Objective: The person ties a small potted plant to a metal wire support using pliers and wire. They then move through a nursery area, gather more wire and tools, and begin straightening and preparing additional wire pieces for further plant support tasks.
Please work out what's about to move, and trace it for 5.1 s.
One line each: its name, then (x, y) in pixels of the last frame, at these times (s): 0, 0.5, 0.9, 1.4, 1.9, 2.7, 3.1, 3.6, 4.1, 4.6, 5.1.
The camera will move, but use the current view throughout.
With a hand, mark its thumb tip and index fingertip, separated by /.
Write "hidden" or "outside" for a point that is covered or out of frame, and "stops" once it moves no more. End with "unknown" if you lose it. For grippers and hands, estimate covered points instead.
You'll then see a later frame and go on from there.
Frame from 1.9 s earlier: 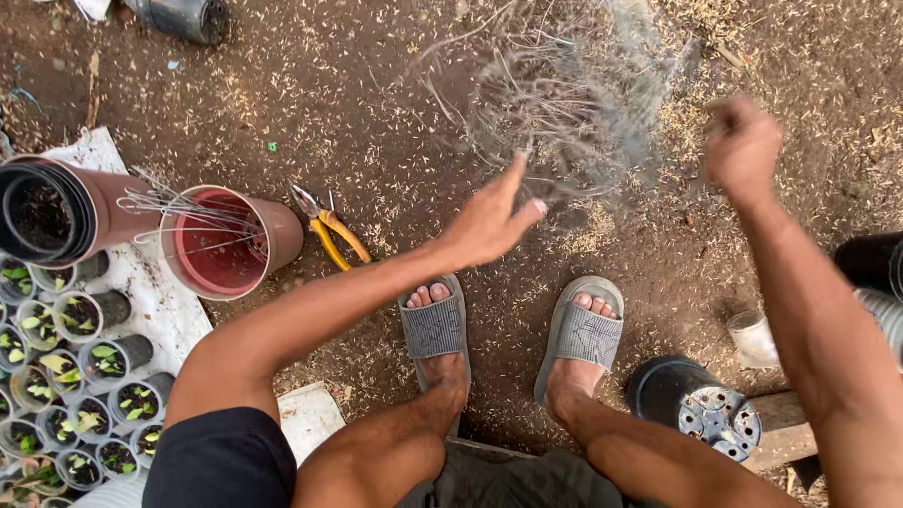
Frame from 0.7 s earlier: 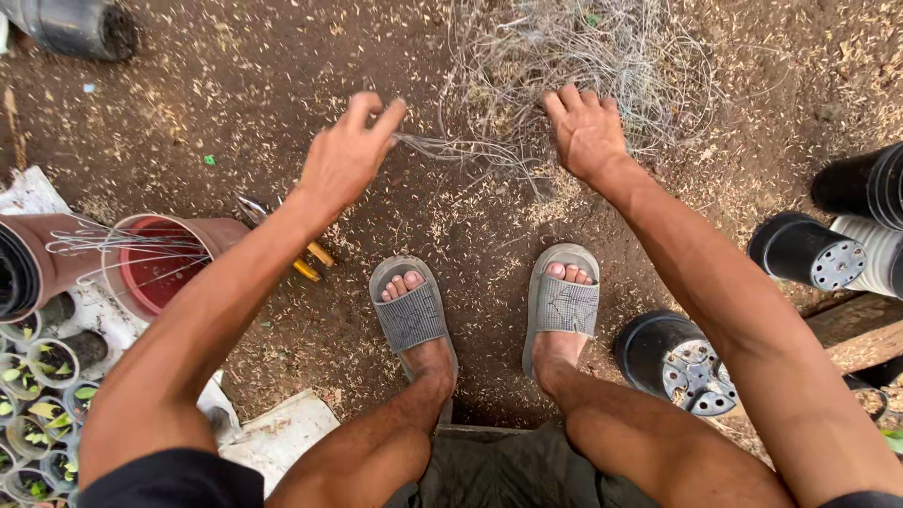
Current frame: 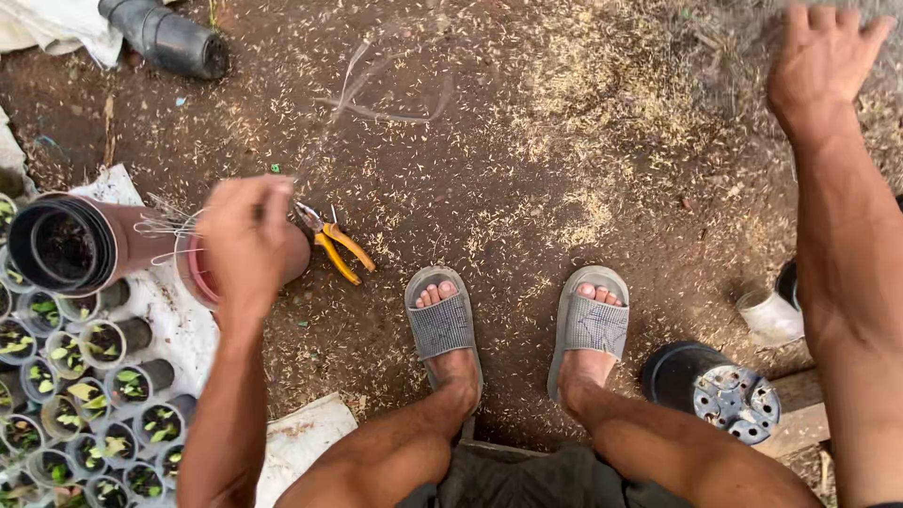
tangled bundle of grey wire: (783, 49) (825, 44) stops
three-strand wire hanger: (353, 99) (512, 161) (530, 124) (530, 127) (535, 137) (529, 143) (544, 138) (546, 199) (585, 209) (580, 199) (534, 167)
left hand: (280, 192)/(284, 184) (482, 221)/(489, 201) (482, 231)/(479, 205) (480, 230)/(488, 213) (485, 230)/(500, 217) (488, 216)/(498, 204) (483, 237)/(492, 218) (482, 269)/(492, 256) (483, 302)/(493, 282) (491, 289)/(499, 264) (480, 262)/(481, 249)
right hand: (800, 51)/(791, 10) (498, 197)/(487, 194) (523, 180)/(513, 179) (520, 176)/(509, 178) (520, 175)/(511, 177) (518, 183)/(506, 184) (551, 149)/(541, 147) (676, 68)/(655, 87) (791, 18)/(762, 18) (804, 14)/(790, 38) (784, 50)/(776, 60)

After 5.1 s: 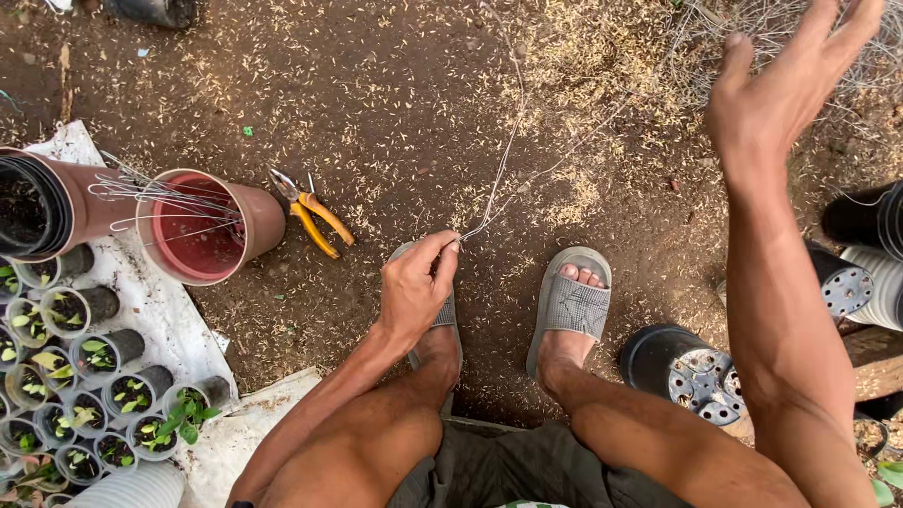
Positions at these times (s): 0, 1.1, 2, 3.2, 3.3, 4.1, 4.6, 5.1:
three-strand wire hanger: (511, 148) (508, 158) (560, 190) (543, 196) (475, 136) (475, 171) (485, 151) (546, 208)
left hand: (453, 246)/(454, 233) (444, 223)/(441, 203) (452, 262)/(452, 245) (451, 262)/(453, 246) (440, 239)/(445, 226) (458, 229)/(482, 232) (459, 242)/(471, 236) (457, 238)/(456, 234)
right hand: (772, 33)/(763, 44) (487, 205)/(485, 208) outside outside outside (482, 210)/(483, 194) (497, 213)/(485, 213) (501, 227)/(488, 230)

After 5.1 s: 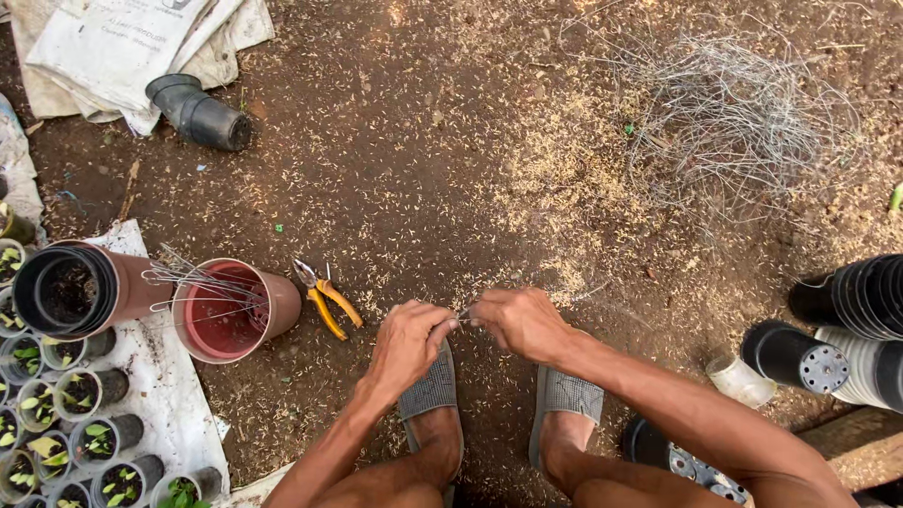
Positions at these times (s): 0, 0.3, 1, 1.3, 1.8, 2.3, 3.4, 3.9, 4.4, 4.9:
three-strand wire hanger: (529, 299) (463, 287) (409, 226) (396, 201) (414, 209) (500, 251) (492, 212) (495, 211) (491, 205) (497, 219)
left hand: (451, 325)/(451, 322) (399, 311)/(400, 306) (329, 289)/(330, 281) (288, 277)/(285, 266) (304, 285)/(304, 275) (399, 300)/(398, 293) (464, 320)/(467, 313) (474, 307)/(478, 293) (474, 308)/(478, 291) (475, 309)/(477, 299)
right hand: (490, 316)/(479, 319) (544, 309)/(526, 318) (589, 264)/(580, 270) (606, 261)/(598, 264) (631, 231)/(622, 239) (672, 180)/(669, 186) (480, 303)/(473, 303) (496, 271)/(487, 270) (493, 277)/(484, 271) (494, 281)/(483, 272)

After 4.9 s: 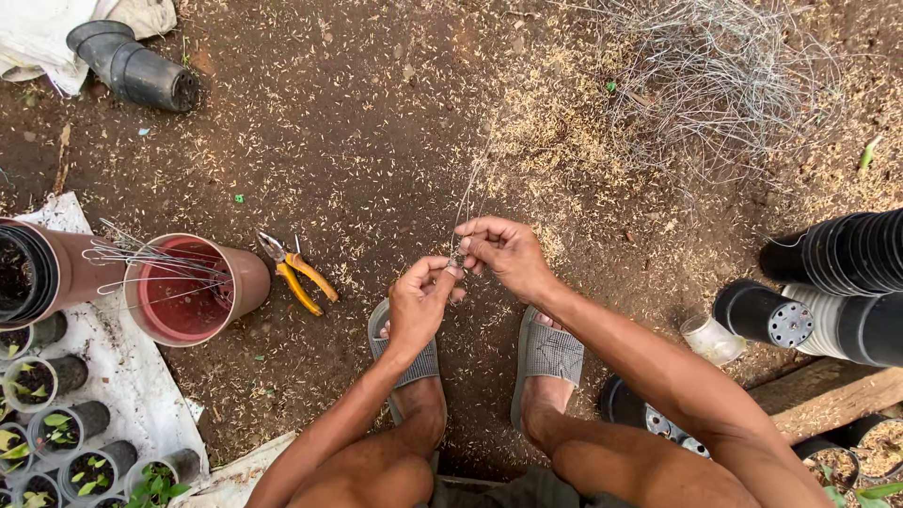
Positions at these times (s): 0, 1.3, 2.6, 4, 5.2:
tangled bundle of grey wire: (708, 71) (708, 71) (708, 71) hidden (639, 156)
three-strand wire hanger: (473, 176) (514, 197) (318, 137) stops
left hand: (451, 270)/(453, 259) (482, 317)/(492, 315) (360, 287)/(363, 285) (438, 350)/(441, 342) (565, 152)/(569, 146)
right hand: (470, 240)/(458, 231) (515, 201)/(514, 218) (651, 204)/(666, 179) unknown

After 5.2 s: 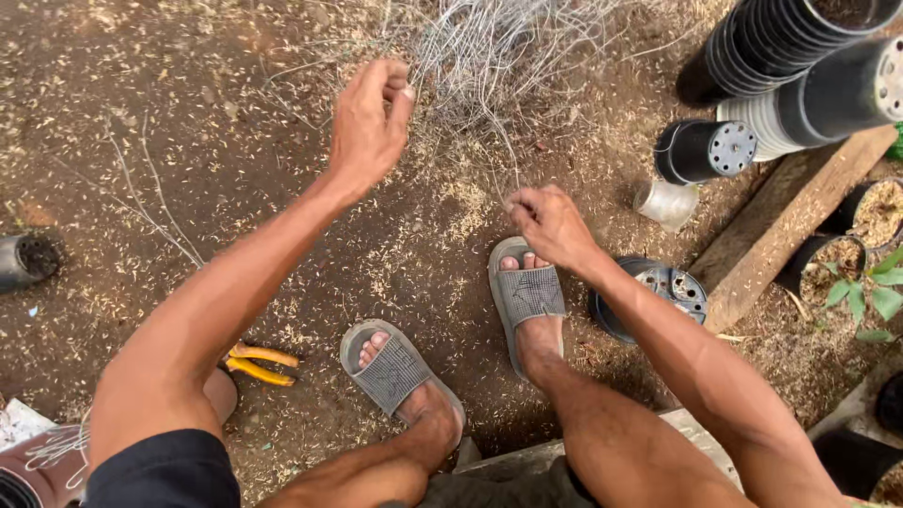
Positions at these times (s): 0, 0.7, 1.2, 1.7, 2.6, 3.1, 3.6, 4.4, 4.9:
tangled bundle of grey wire: (494, 42) (495, 19) (461, 72) (440, 25) (466, 48) (356, 67) (463, 89) (442, 97) (442, 97)
left hand: (402, 84)/(402, 76) (406, 60)/(409, 71) (403, 121)/(401, 133) (360, 139)/(346, 117) (344, 128)/(375, 139) (252, 145)/(254, 119) (351, 175)/(351, 161) (388, 190)/(381, 169) (439, 210)/(424, 188)
right hand: (517, 208)/(512, 211) (525, 115)/(554, 61) (436, 131)/(445, 68) (518, 36)/(498, 2) outside (484, 14)/(487, 1) (600, 106)/(594, 109) (607, 147)/(598, 147) (510, 169)/(507, 166)

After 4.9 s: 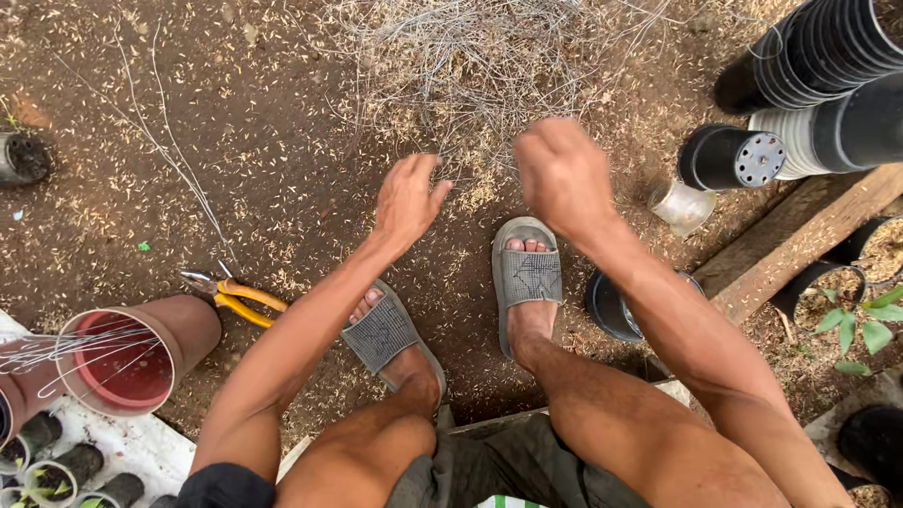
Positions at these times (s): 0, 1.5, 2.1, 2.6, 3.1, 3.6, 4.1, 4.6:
tangled bundle of grey wire: (473, 54) (473, 54) (471, 37) outside outside (522, 68) (526, 61) (514, 58)
left hand: (448, 184)/(437, 158) (435, 183)/(440, 181) (426, 156)/(409, 127) (489, 57)/outside (382, 25)/(375, 9) (390, 113)/(392, 107) (510, 116)/(513, 115) (459, 100)/(469, 98)
right hand: (531, 153)/(529, 149) (480, 172)/(496, 175) (542, 39)/(531, 54) outside outside (637, 14)/(628, 24) (573, 68)/(584, 70) (544, 64)/(550, 63)

